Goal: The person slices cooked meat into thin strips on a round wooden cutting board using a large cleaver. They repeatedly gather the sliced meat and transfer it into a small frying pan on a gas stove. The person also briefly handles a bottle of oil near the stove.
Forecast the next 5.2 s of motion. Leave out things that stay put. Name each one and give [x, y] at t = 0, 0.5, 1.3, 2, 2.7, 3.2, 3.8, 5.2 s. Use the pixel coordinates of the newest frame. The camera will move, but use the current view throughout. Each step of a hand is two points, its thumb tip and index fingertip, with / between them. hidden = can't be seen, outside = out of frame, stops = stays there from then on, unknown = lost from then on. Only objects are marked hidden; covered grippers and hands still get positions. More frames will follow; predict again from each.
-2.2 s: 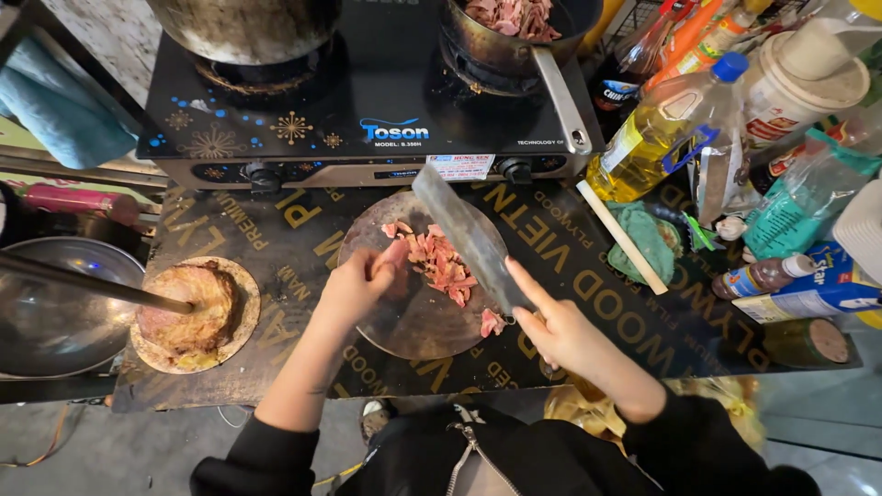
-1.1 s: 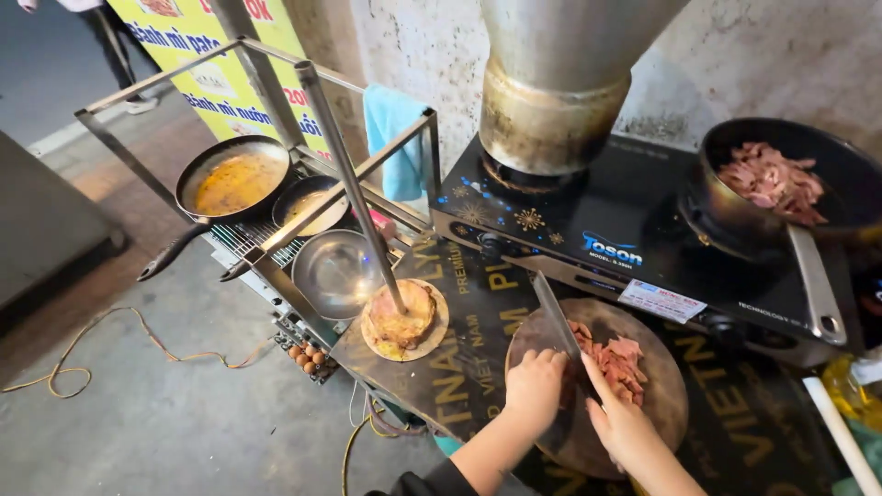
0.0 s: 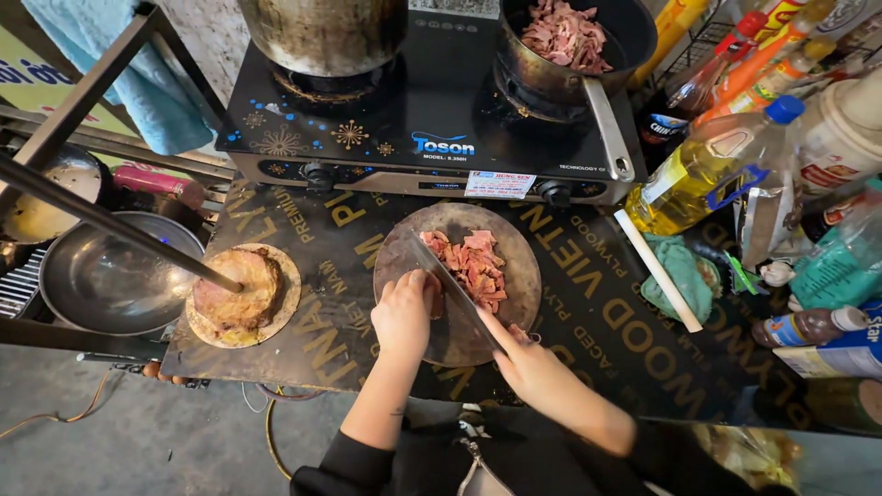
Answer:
large cleaver with wooden handle: [459, 293] [452, 290] [472, 292] [464, 302] [451, 299] [452, 298] [461, 285] [481, 324]
small chunk of cooked meat: [433, 293] [431, 302] [429, 298] [430, 306] [430, 311] [433, 310] [424, 298] [436, 301]
left hand: [431, 291]/[422, 280] [428, 295]/[421, 284] [426, 303]/[424, 281] [430, 310]/[421, 291] [425, 305]/[420, 289] [426, 309]/[419, 295] [418, 302]/[411, 287] [445, 316]/[427, 303]
right hand: [499, 356]/[475, 309] [507, 362]/[474, 312] [515, 359]/[498, 308] [507, 363]/[480, 312] [510, 369]/[486, 320] [508, 362]/[478, 314] [515, 342]/[485, 295] [521, 383]/[497, 328]

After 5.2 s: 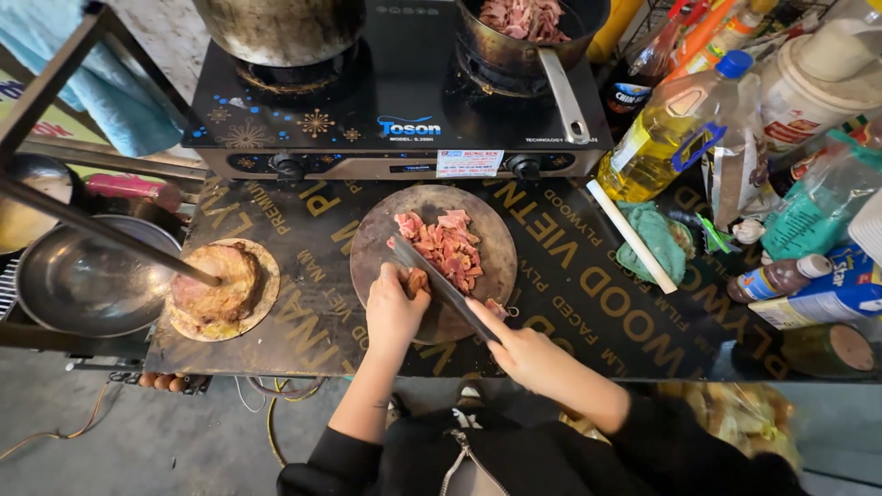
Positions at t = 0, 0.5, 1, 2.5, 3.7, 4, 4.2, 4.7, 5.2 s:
large cleaver with wooden handle: [452, 295] [478, 265] [541, 266] outside [727, 160] [724, 187] [647, 221] [503, 261] [471, 261]
small chunk of cooked meat: [415, 282] [394, 277] [373, 271] [373, 271] [373, 271] [373, 271] [373, 271] [386, 269] [394, 278]
large bunch of sliced pink meat: [445, 247] [445, 247] [445, 247] outside [534, 12] stops
left hand: [422, 295]/[403, 282] [398, 283]/[374, 257] [487, 294]/[486, 296] outside [474, 175]/[498, 144] outside [402, 129]/[389, 100] [398, 276]/[384, 262] [405, 282]/[389, 262]
right hand: [493, 348]/[467, 298] [524, 319]/[514, 264] [574, 324]/[579, 269] [642, 0]/outside [725, 242]/[775, 177] [728, 281]/[780, 211] [668, 305]/[700, 237] [517, 301]/[506, 264] [751, 32]/outside

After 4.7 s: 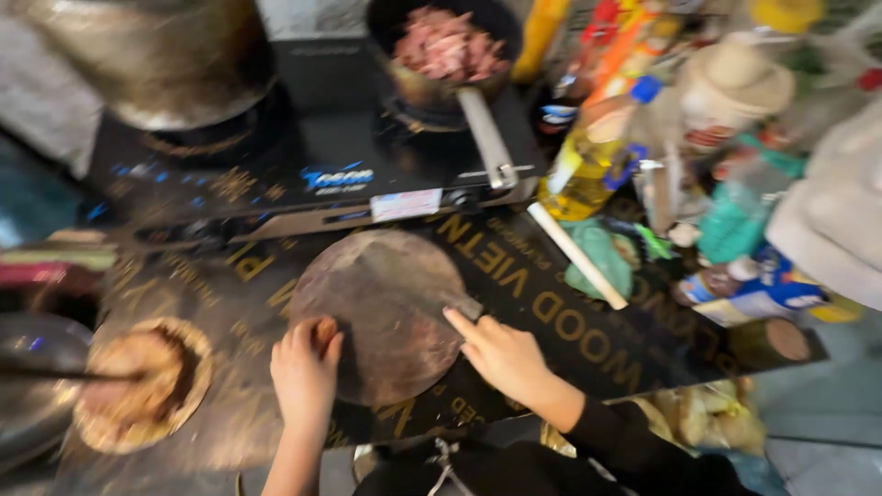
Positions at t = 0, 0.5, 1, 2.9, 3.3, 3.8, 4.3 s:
large cleaver with wooden handle: [452, 299] [419, 303] stops
yellow oil bottle with blue cap: [595, 158] [608, 156] [613, 151] [569, 32] [610, 125] [599, 162] [599, 162]
small chunk of cooked meat: [324, 333] [339, 335] [333, 334] [343, 333] [336, 338] [340, 337] [345, 340]
left hand: [339, 338]/[322, 326] [352, 337]/[332, 318] [349, 335]/[329, 321] [353, 329]/[342, 324] [349, 336]/[329, 323] [354, 336]/[333, 321] [355, 348]/[334, 327]
right hand: [467, 348]/[449, 311] [649, 61]/[658, 23] [644, 61]/[657, 18] outside [671, 79]/[656, 121] [635, 151]/[681, 117] [631, 87]/[662, 60]

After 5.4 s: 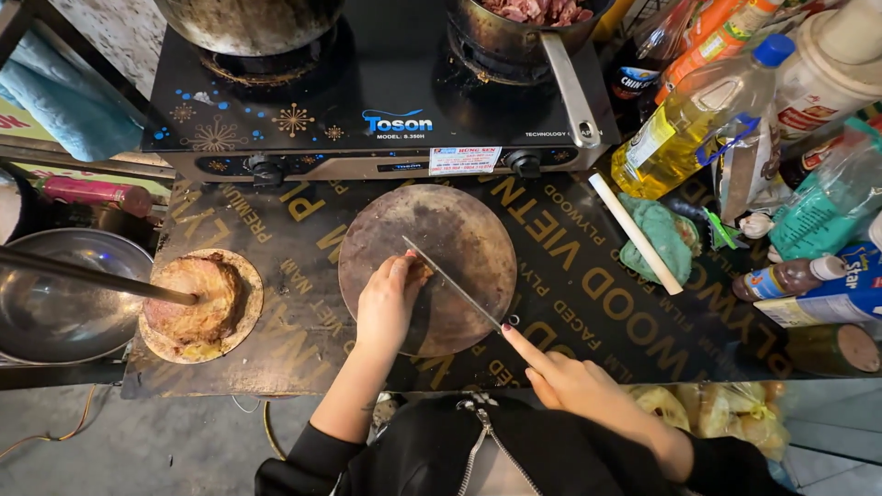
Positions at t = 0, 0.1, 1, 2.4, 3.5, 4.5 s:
large cleaver with wooden handle: [466, 295] [461, 292] [472, 280] [478, 273] [464, 297] [444, 291]
left hand: [421, 278]/[409, 261] [417, 280]/[410, 262] [419, 282]/[408, 260] [414, 284]/[405, 260] [414, 279]/[402, 277] [402, 285]/[398, 268]
right hand: [534, 370]/[508, 335] [530, 369]/[505, 330] [537, 356]/[510, 308] [537, 350]/[519, 299] [522, 368]/[503, 319] [511, 368]/[487, 319]

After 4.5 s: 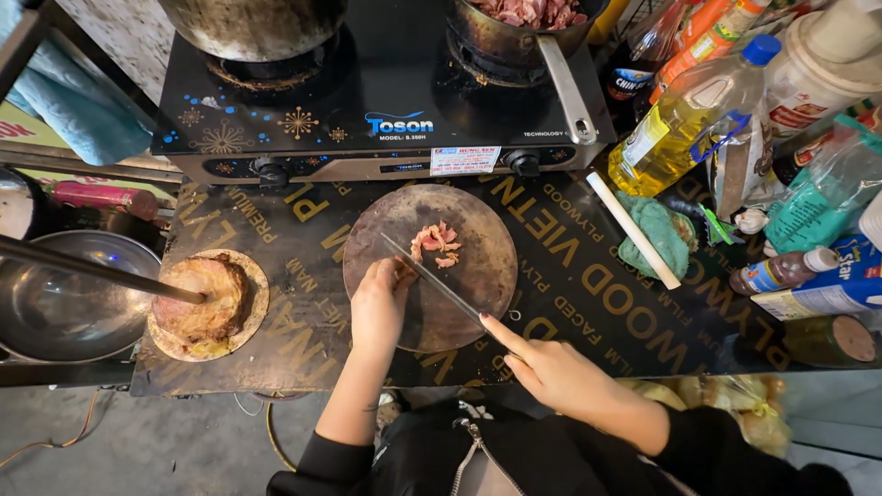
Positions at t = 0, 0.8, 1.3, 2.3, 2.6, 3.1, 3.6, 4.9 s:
large cleaver with wooden handle: [444, 289] [454, 303] [451, 297] [454, 304] [442, 295] [373, 240] [448, 288] [455, 254]
right hand: [509, 362]/[486, 314] [518, 376]/[496, 328] [516, 368]/[494, 318] [519, 374]/[493, 326] [515, 370]/[483, 323] [427, 310]/[403, 264] [517, 360]/[487, 314] [509, 304]/[496, 258]

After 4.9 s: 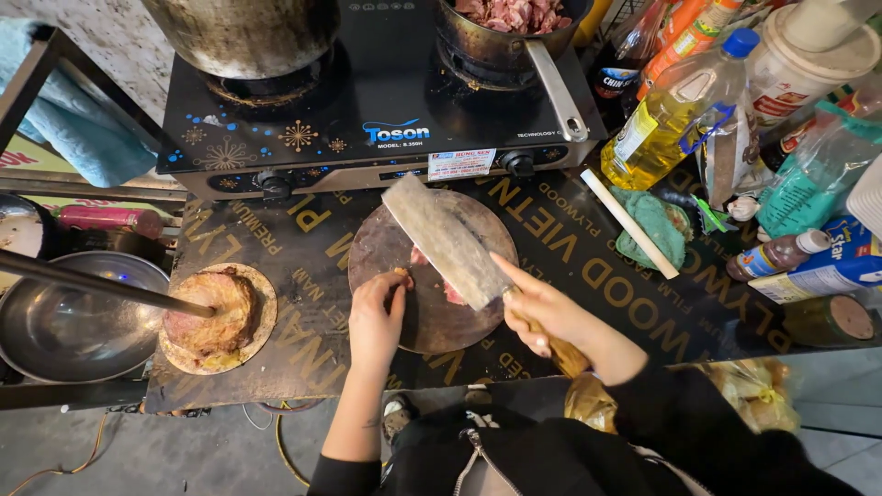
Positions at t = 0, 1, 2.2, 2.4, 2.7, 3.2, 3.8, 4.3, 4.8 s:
large cleaver with wooden handle: [455, 255] [472, 283] [488, 264] [461, 262] hidden hidden hidden [352, 315] [486, 268]
round slab of roasted meat: [211, 314] [211, 314] [211, 314] [211, 314] [216, 313] [222, 307] [2, 267] [232, 271] [378, 274]
small bunch of thin meat strips: [419, 256] [443, 215] hidden hidden hidden hidden hidden hidden hidden
left hand: [403, 289]/[401, 280] [438, 212]/[432, 201] [294, 323]/[279, 307] [180, 391]/[165, 379] [167, 321]/[186, 338] [202, 307]/[193, 312] outside outside [364, 258]/[357, 251]
right hand: [510, 300]/[495, 257] [501, 336]/[493, 285] [540, 312]/[525, 273] [498, 287]/[483, 241] outside outside outside [307, 117]/[282, 69] [522, 313]/[534, 295]

